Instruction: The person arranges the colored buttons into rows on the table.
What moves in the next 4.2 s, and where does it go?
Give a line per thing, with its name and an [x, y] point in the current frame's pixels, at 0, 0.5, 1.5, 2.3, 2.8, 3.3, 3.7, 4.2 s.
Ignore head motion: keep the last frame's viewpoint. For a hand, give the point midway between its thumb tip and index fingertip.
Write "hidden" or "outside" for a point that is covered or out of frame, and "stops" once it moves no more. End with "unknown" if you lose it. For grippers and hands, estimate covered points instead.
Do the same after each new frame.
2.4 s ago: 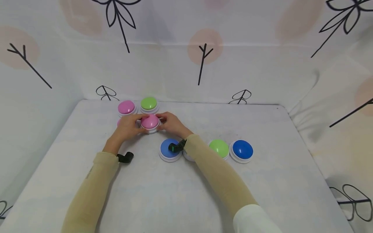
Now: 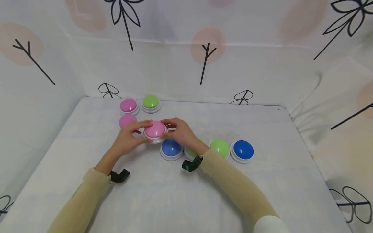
light pink button: [155, 131] [159, 138] [165, 158] [167, 171] stops
left hand: [157, 132] [160, 138] [166, 157] [168, 171] [169, 173] [170, 172] [169, 171] [165, 162]
right hand: [165, 129] [170, 136] [177, 156] [178, 171] [178, 173] [179, 172] [180, 170] [178, 162]

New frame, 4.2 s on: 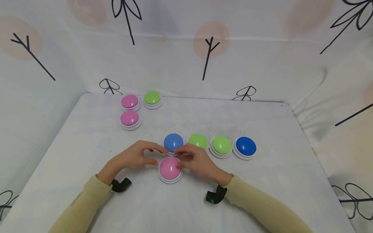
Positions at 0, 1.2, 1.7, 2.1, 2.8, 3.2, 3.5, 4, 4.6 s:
magenta button: [130, 120] [130, 120] [130, 119] [131, 119] [131, 120] [132, 120] [133, 119] [136, 119] [142, 122]
left hand: [168, 159] [135, 122] [130, 118] [132, 119] [132, 119] [133, 118] [134, 119] [137, 118] [144, 122]
right hand: [180, 159] [150, 124] [141, 119] [142, 119] [142, 120] [141, 118] [142, 117] [144, 117] [151, 120]

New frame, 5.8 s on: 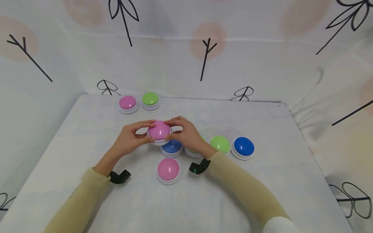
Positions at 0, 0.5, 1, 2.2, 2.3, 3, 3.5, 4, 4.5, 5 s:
magenta button: [159, 132] [169, 135] [179, 142] [193, 161] [194, 163] [196, 169] stops
left hand: [160, 132] [169, 135] [179, 142] [194, 159] [194, 161] [196, 168] [196, 169] [194, 166] [179, 146] [156, 123]
right hand: [169, 130] [179, 133] [189, 140] [204, 161] [203, 163] [205, 170] [205, 171] [206, 169] [207, 149] [195, 122]

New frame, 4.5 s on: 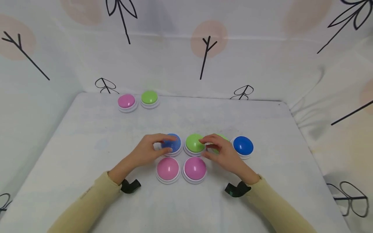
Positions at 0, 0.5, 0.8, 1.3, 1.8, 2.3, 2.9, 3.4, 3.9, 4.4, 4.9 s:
green button: [150, 98] [150, 98] [150, 98] [150, 98] [150, 98] [149, 98] [152, 103] [152, 104] [152, 103] [153, 101] [158, 102]
left hand: [179, 146] [155, 122] [148, 115] [144, 105] [147, 98] [150, 100] [152, 104] [153, 104] [153, 103] [154, 101] [159, 103]
right hand: [206, 149] [194, 122] [184, 113] [171, 102] [162, 98] [157, 101] [161, 103] [161, 104] [161, 102] [162, 100] [167, 101]

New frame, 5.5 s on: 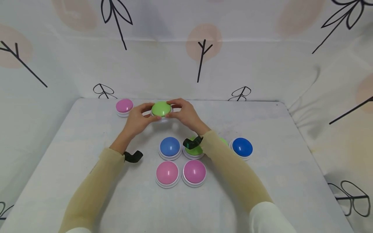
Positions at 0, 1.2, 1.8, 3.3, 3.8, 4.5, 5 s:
green button: [161, 110] [181, 128] [194, 142] [220, 169] [223, 174] [221, 178] [224, 177]
left hand: [163, 110] [181, 126] [194, 140] [218, 165] [220, 168] stops
right hand: [171, 109] [193, 126] [205, 140] [230, 167] [233, 171] [230, 175] [233, 170]

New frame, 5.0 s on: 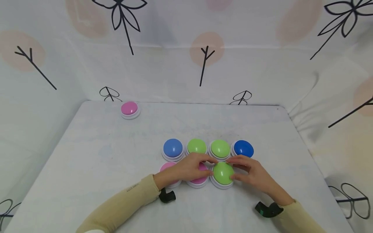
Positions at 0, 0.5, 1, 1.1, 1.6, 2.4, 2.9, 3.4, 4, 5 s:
magenta button: [130, 109] [130, 109] [130, 109] [130, 109] [130, 109] [130, 109] [133, 111] [133, 113] [134, 116] [144, 114]
left hand: [221, 170] [201, 151] [159, 128] [152, 125] [126, 116] [127, 108] [132, 109] [135, 111] [135, 112] [146, 110]
right hand: [234, 170] [233, 151] [218, 130] [213, 127] [180, 117] [146, 110] [144, 113] [143, 114] [144, 116] [153, 114]

